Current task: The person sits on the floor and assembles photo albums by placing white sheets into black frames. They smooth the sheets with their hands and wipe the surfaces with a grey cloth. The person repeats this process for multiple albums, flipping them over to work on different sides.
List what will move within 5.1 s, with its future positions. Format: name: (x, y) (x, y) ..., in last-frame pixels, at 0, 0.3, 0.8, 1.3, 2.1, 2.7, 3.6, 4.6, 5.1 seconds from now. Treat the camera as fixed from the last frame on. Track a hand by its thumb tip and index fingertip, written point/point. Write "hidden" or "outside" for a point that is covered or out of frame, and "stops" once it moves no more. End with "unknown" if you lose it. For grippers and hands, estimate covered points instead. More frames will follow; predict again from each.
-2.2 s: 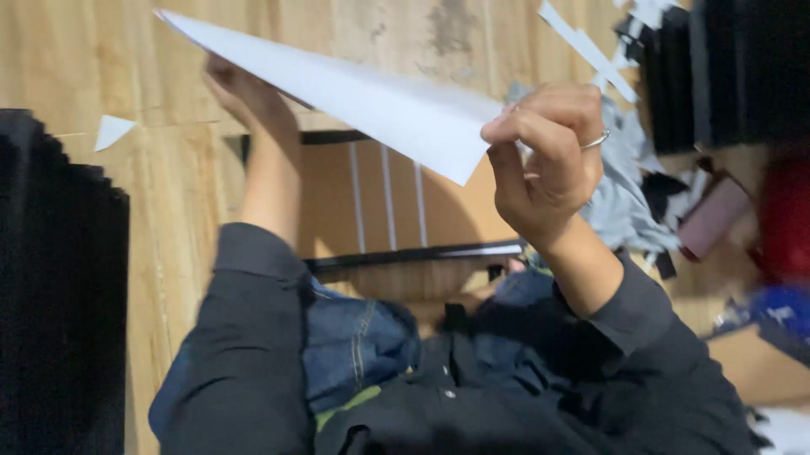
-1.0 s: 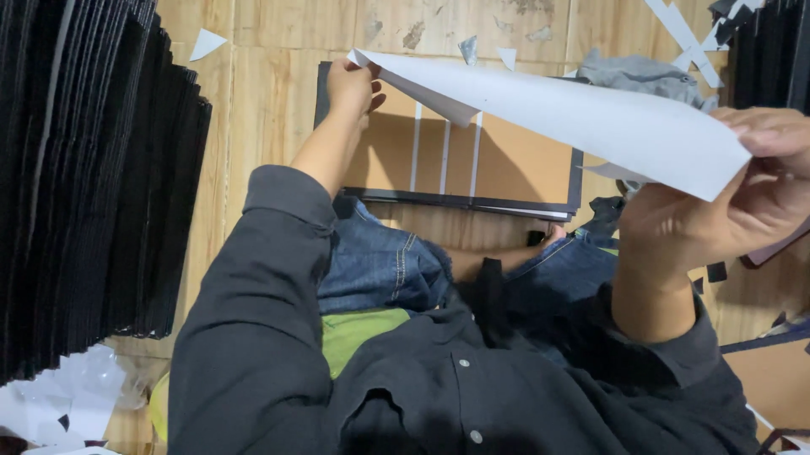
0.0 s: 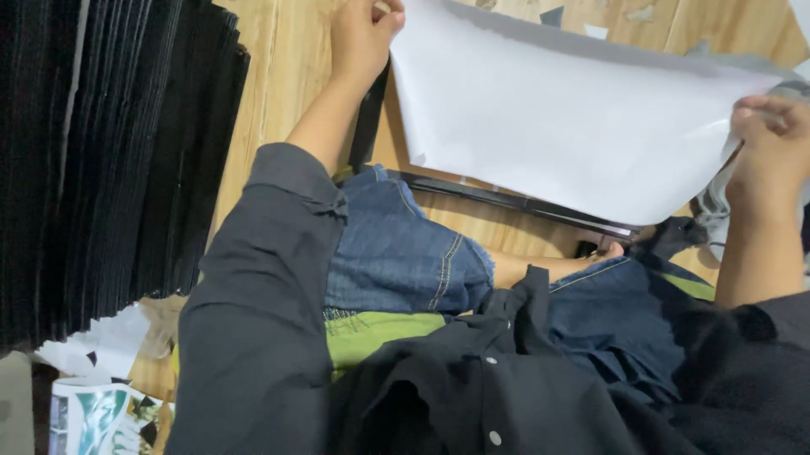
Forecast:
white paper sheet: (557, 126) (580, 81) (576, 82) (572, 83) (526, 131) (524, 128) (496, 123) (514, 123) (507, 109)
grey cloth: (718, 209) (718, 209) (718, 209) (718, 209) (718, 209) (718, 209) (718, 209) (718, 209) (763, 165)
left hand: (397, 16)/(394, 19) outside/(370, 5) unknown
right hand: (742, 116)/(751, 103) (751, 107)/(794, 66) unknown

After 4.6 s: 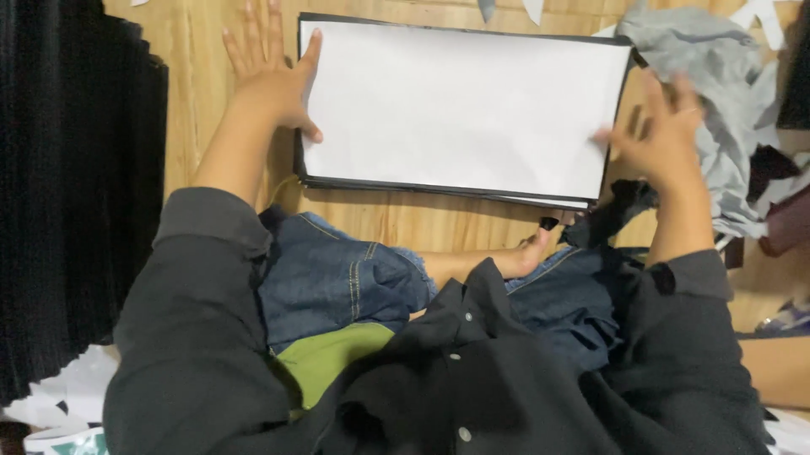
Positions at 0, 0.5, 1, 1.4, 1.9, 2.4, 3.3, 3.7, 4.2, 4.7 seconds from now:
white paper sheet: (462, 111) (451, 98) stops
grey cloth: (715, 88) (707, 129) (736, 178) (549, 166) (638, 152) (535, 149) (601, 128) (618, 134) (586, 144) (583, 154)
left hand: (317, 143)/(319, 26) (450, 98)/(438, 36) (438, 84)/(436, 33) (413, 72)/(420, 27) (344, 100)/(343, 48) (346, 97)/(342, 43) (360, 118)/(345, 45) stops
right hand: (608, 135)/(650, 73) (800, 102)/outside (666, 94)/(716, 12) (432, 161)/(417, 119) (686, 129)/(699, 110) (400, 154)/(385, 121) (493, 89)/(494, 65) (494, 128)/(499, 119) (450, 122)/(455, 94) (454, 159)/(460, 126)

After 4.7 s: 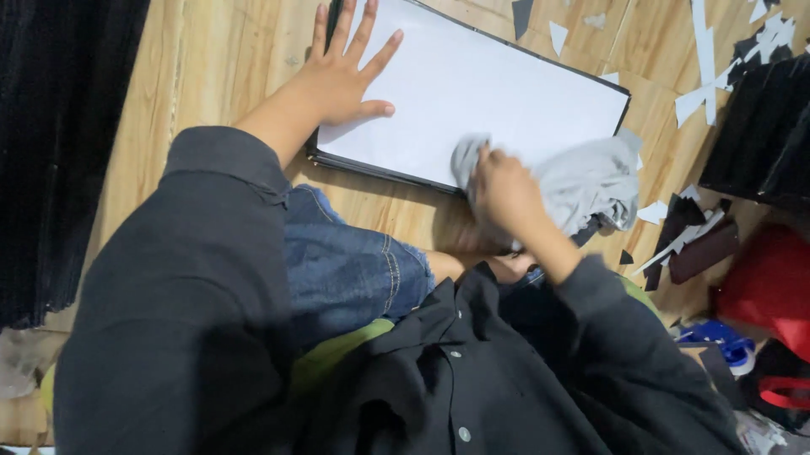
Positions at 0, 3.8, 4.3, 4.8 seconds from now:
grey cloth: (570, 183) (693, 153) stops
left hand: (397, 108)/(402, 31) (394, 102)/(383, 32) (397, 104)/(386, 24) (498, 112)/(512, 63)

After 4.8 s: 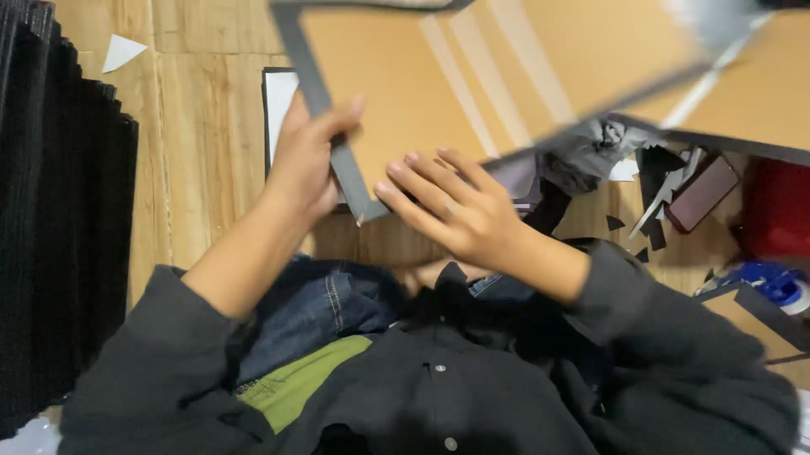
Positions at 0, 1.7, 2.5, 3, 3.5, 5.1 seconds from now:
black-edged cardboard album cover: (487, 82) (398, 136) (416, 140) (416, 142) (418, 162) (418, 162)
left hand: (339, 117)/(347, 81) (286, 146)/(265, 129) (294, 163)/(259, 144) (309, 146)/(269, 124) (386, 220)/(416, 154) (382, 165)/(387, 113)

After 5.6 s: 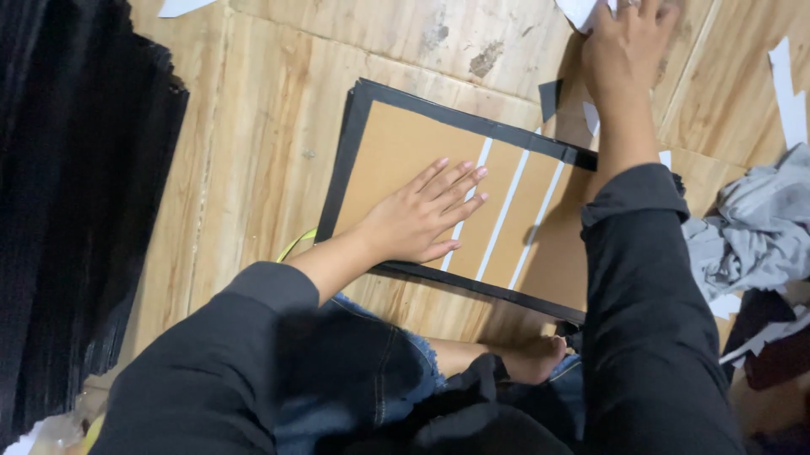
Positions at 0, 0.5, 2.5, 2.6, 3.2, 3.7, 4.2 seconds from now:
white paper sheet: (580, 13) (518, 62) (649, 244) (595, 242) (485, 211) (497, 210) (507, 205)
left hand: (461, 245)/(488, 193) (480, 170)/(484, 132) (327, 102)/(282, 96) (348, 124)/(309, 116) (330, 139)/(342, 114) (349, 139)/(367, 107) (351, 139)/(367, 106)
right hand: (614, 23)/(604, 8) (529, 149)/(531, 143) outside outside (645, 222)/(663, 203) (656, 215)/(676, 192) (658, 218)/(675, 192)

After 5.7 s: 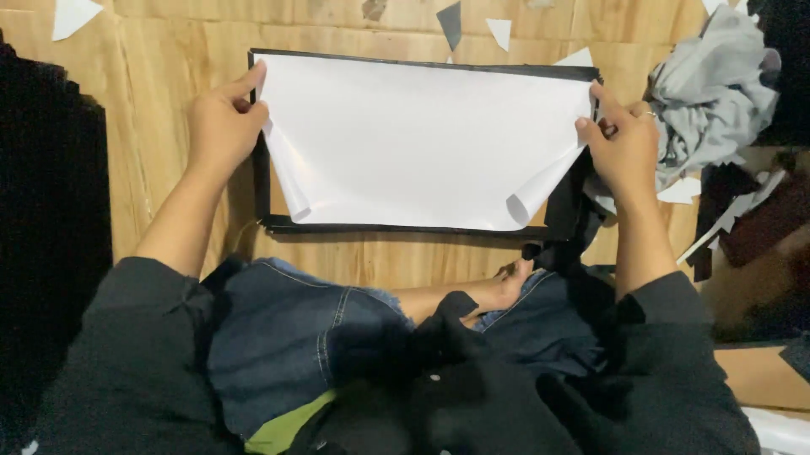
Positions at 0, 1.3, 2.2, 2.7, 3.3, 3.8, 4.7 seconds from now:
grey cloth: (709, 101) (709, 101) hidden hidden (506, 163) (550, 148) (442, 178)
left hand: (257, 106)/(262, 68) (274, 211)/(263, 92) (407, 172)/(401, 104) (348, 167)/(341, 108) (334, 163)/(331, 108) (319, 165)/(311, 113) (321, 168)/(312, 113)
right hand: (585, 123)/(593, 88) (559, 214)/(615, 112) unknown

